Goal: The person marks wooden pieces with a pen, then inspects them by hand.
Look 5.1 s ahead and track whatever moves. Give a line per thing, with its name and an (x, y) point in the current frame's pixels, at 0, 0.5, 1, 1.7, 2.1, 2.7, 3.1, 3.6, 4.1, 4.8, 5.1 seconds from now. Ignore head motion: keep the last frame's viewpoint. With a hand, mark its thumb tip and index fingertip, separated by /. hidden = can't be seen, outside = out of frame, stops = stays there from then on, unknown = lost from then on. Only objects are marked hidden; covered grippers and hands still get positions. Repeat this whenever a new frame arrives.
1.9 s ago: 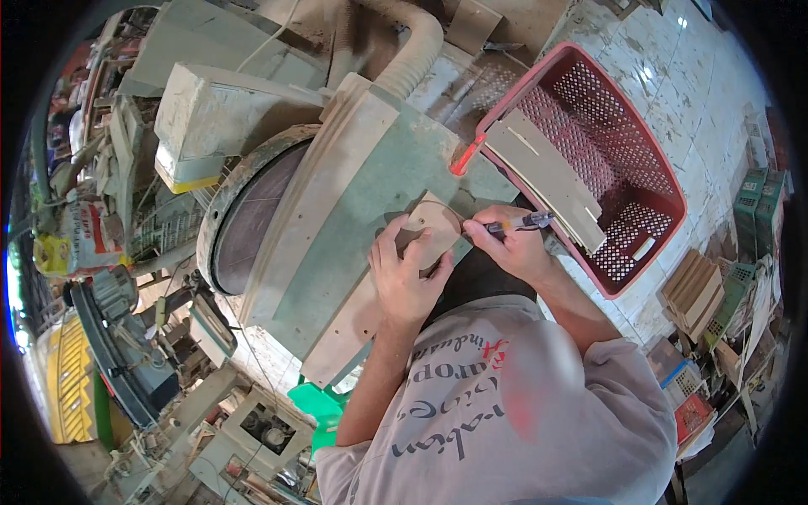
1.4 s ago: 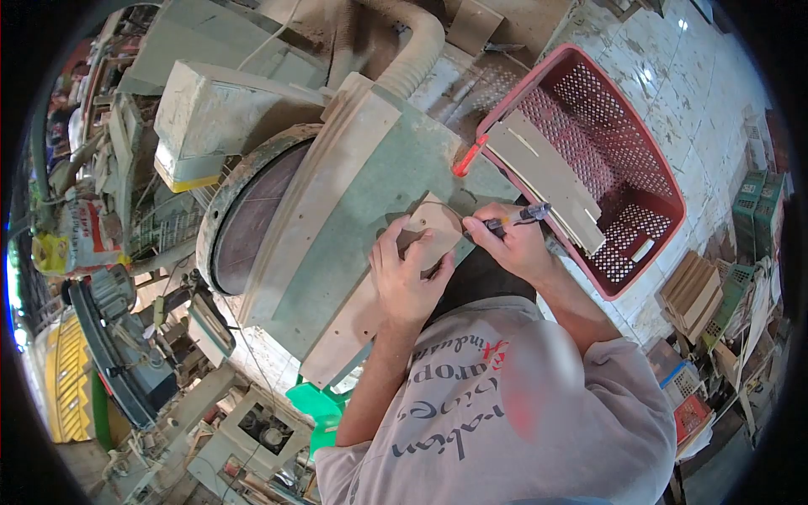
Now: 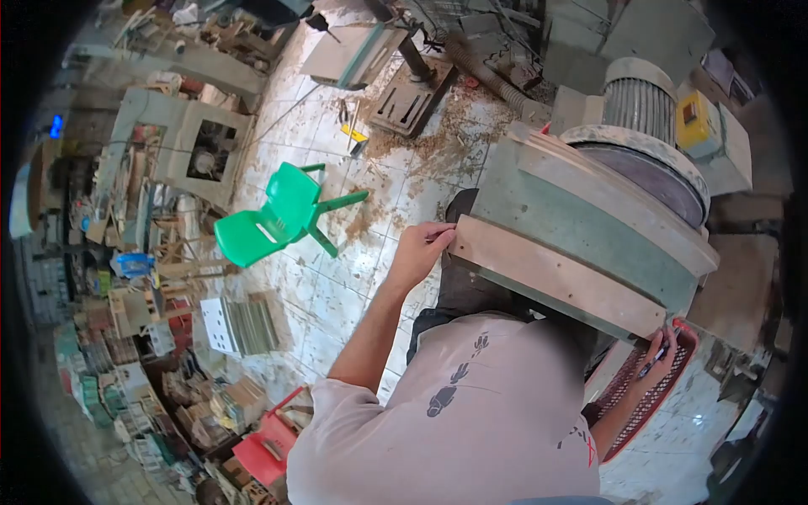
pen: (654, 360) (655, 357) (653, 359) (663, 351) (663, 347) (661, 351) (666, 356) (674, 335) (645, 363) (713, 430) hidden
wooden template slat with rounded end: (558, 275) (553, 270) (558, 272) (549, 269) (545, 265) (550, 264) (567, 252) (615, 248) (638, 260) stops
square-ended wooden slat with holes: hidden hidden hidden hidden hidden hidden (564, 283) (564, 283) (574, 279) (764, 386) hidden
left hand: (450, 234)/(450, 226) (454, 234)/(457, 226) (454, 234)/(456, 220) (457, 243)/(444, 215) (456, 251)/(446, 223) (455, 248)/(452, 228) (461, 219)/(459, 197) (472, 203)/(460, 183) (445, 230)/(445, 221) (696, 341)/(707, 316) (754, 392)/(770, 356)
right hand: (660, 334)/(667, 329) (662, 333)/(668, 328) (662, 334)/(668, 329) (664, 333)/(673, 326) (661, 332)/(673, 321) (662, 333)/(673, 324) (673, 327)/(683, 322) (684, 311)/(688, 303) (658, 341)/(663, 336) (728, 396)/(748, 415) unknown

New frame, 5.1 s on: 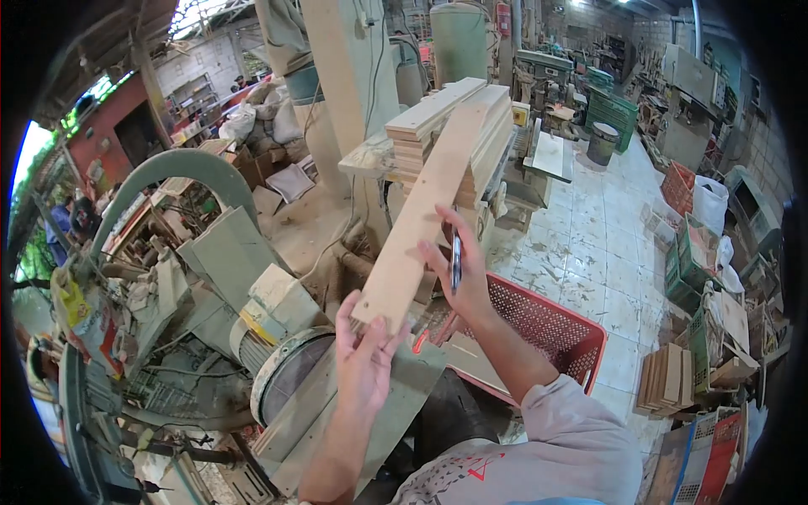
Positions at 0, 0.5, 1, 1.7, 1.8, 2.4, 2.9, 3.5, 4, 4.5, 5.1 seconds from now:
pen: (456, 256) (446, 218) (458, 161) (447, 226) (423, 289) (396, 331) (409, 323) (424, 353) (417, 384) (448, 367) (435, 362)
square-ended wooden slat with holes: (425, 208) (449, 138) (471, 112) (451, 122) (451, 122) (451, 122) hidden hidden hidden hidden hidden
square-ended wooden slat with holes: (322, 390) (322, 390) (322, 390) (322, 390) (322, 390) (323, 391) (324, 395) (314, 430) (220, 481) (361, 463) (368, 456)
left hand: (377, 321)/(361, 294) (380, 205)/(380, 190) (380, 291)/(380, 274) (290, 453)/(268, 447) (280, 458)/(256, 458) (281, 462)/(270, 456) (271, 474)/(261, 467) (258, 486)/(245, 482) (211, 483)/(201, 472) (376, 420)/(366, 409) (398, 434)/(382, 412)
right hand: (419, 250)/(439, 210) (409, 220)/(427, 183) (437, 153)/(454, 134) (421, 204)/(417, 196) (404, 270)/(396, 264) (386, 326)/(378, 317) (391, 319)/(386, 310) (401, 351)/(401, 345) (394, 381)/(393, 372) (425, 353)/(426, 345) (414, 354)/(414, 347)

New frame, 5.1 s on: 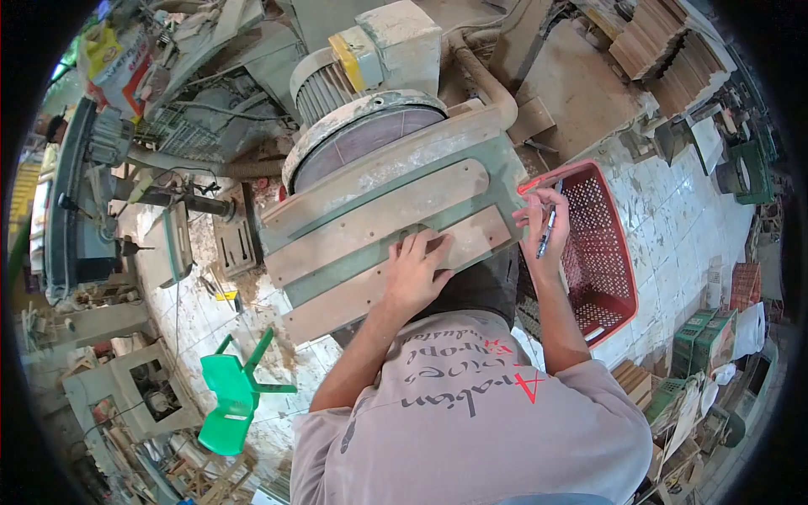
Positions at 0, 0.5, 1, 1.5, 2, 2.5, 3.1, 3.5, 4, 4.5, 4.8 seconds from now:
pen: (548, 227) (541, 234) (536, 224) (509, 190) (533, 205) (543, 233) (548, 230) (547, 230) (548, 229) (485, 251) (475, 243)
wooden template slat with rounded end: (379, 221) (379, 221) (379, 221) (378, 219) (395, 243) (410, 273) (408, 266) (408, 264) (409, 264) (393, 272) (391, 270)
left hand: (449, 275)/(448, 239) (327, 281)/(319, 260) (295, 323)/(294, 314) (275, 288)/(267, 276) (275, 310)/(276, 301) (290, 331)/(293, 325) (295, 331)/(296, 321) (294, 326)/(294, 317) (293, 323)/(295, 314) (309, 336)/(292, 304) (306, 335)/(296, 303)
right hand: (533, 202)/(535, 193) (525, 210)/(528, 199) (520, 203)/(522, 192) (494, 176)/(498, 162) (513, 188)/(516, 179) (526, 214)/(526, 207) (528, 208)/(527, 200) (528, 210)/(527, 205) (529, 209)/(527, 205) (478, 268)/(463, 232) (479, 265)/(454, 233)

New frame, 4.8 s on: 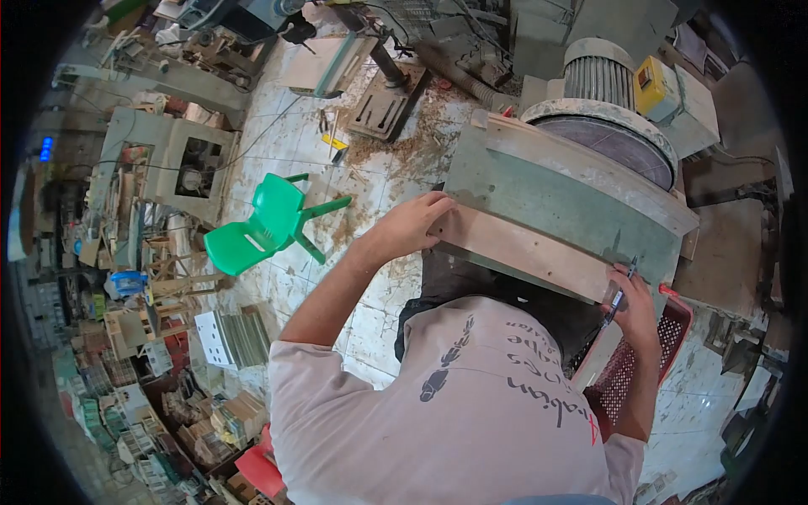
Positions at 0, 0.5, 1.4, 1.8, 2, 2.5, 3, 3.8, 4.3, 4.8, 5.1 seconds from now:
pen: (619, 295) (619, 296) (647, 321) (646, 323) (646, 321) (625, 299) (624, 291) (622, 296) (650, 320) stops
wooden template slat with rounded end: (528, 250) (527, 251) (545, 260) (553, 265) (553, 264) (545, 257) (542, 257) (539, 257) stops
left hand: (435, 240)/(454, 208) (437, 243)/(453, 211) (431, 222)/(430, 214) (434, 221)/(432, 211) (432, 220)/(431, 210) (451, 238)/(461, 209) (449, 245)/(467, 221) (448, 244)/(465, 221) (430, 214)/(433, 204) (432, 220)/(436, 207) (433, 220)/(438, 205)
right hand: (605, 312)/(613, 275) (606, 312)/(614, 275) (648, 307)/(653, 305) (645, 308)/(653, 304) (645, 307)/(654, 303) (617, 311)/(625, 281) (619, 316)/(622, 277) (618, 315)/(622, 283) (650, 303)/(658, 304) stops

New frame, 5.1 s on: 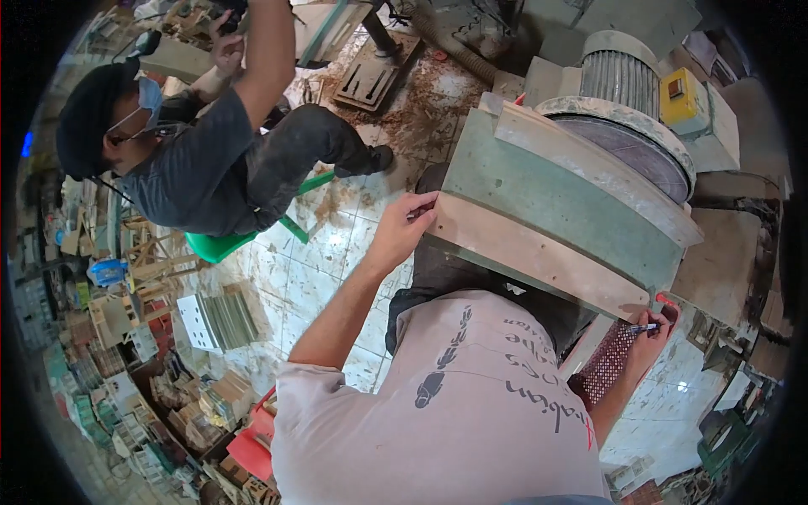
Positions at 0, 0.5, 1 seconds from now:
wooden template slat with rounded end: (540, 254) (551, 263) (587, 278)
left hand: (433, 215)/(438, 197) (432, 215)/(429, 214) (506, 226)/(507, 213)

